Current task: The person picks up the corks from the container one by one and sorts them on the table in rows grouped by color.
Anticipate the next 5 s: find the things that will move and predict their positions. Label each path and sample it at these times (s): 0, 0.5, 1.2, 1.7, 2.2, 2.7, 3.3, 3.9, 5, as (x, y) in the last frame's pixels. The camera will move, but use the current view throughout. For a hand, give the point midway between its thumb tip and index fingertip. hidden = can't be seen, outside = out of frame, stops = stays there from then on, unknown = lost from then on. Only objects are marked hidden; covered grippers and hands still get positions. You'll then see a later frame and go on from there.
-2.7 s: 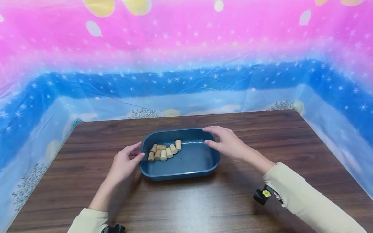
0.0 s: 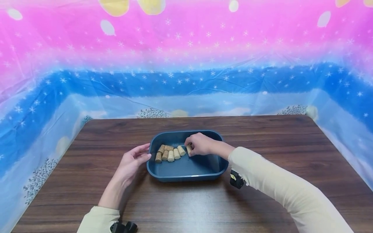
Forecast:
light beige cork: (189, 150) (190, 145) (200, 129) (214, 127) (227, 129) (234, 138) (234, 141) stops
right hand: (183, 149) (184, 143) (194, 128) (208, 126) (221, 127) (228, 135) (228, 138) stops

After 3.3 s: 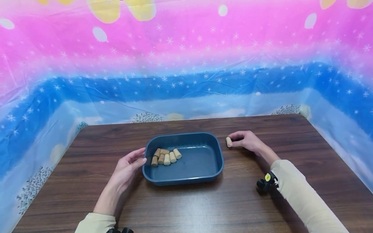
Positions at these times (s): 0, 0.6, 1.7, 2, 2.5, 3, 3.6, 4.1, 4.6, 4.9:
right hand: (224, 139) (224, 140) (223, 140) (224, 138) (221, 125) (202, 125) (184, 135) (174, 144) (172, 149) (172, 151)

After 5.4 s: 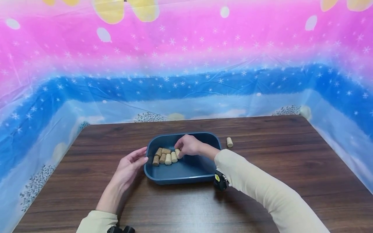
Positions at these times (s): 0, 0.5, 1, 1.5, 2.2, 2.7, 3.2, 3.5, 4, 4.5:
light beige cork: (178, 153) (179, 153) (181, 149) (186, 141) (199, 139) (220, 134) (234, 134) (237, 136) (241, 139) (240, 141)
right hand: (173, 151) (174, 150) (177, 147) (182, 140) (194, 138) (214, 132) (227, 132) (231, 133) (235, 136) (234, 138)

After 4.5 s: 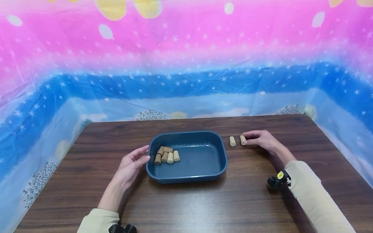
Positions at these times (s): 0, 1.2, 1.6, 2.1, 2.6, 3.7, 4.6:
right hand: (237, 137) (237, 138) (237, 138) (236, 137) (237, 128) (184, 137) (171, 152)

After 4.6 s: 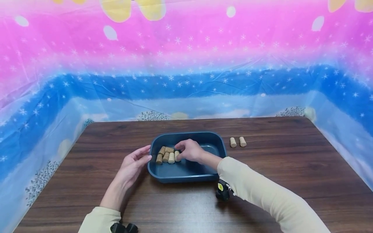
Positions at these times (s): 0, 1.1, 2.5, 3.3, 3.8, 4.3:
light beige cork: (177, 156) (181, 150) (216, 129) (236, 127) (246, 131) (252, 138)
right hand: (172, 152) (176, 147) (210, 127) (229, 125) (239, 129) (244, 135)

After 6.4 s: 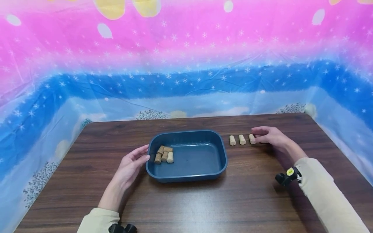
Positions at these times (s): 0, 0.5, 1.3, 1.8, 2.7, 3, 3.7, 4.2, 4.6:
light beige cork: (170, 157) (170, 157) (170, 157) (170, 157) (170, 157) (170, 158) (170, 159) (171, 155) (178, 147)
right hand: (245, 135) (240, 122) (203, 129) (183, 137) (168, 153) (168, 154) (168, 156) (169, 153) (175, 146)

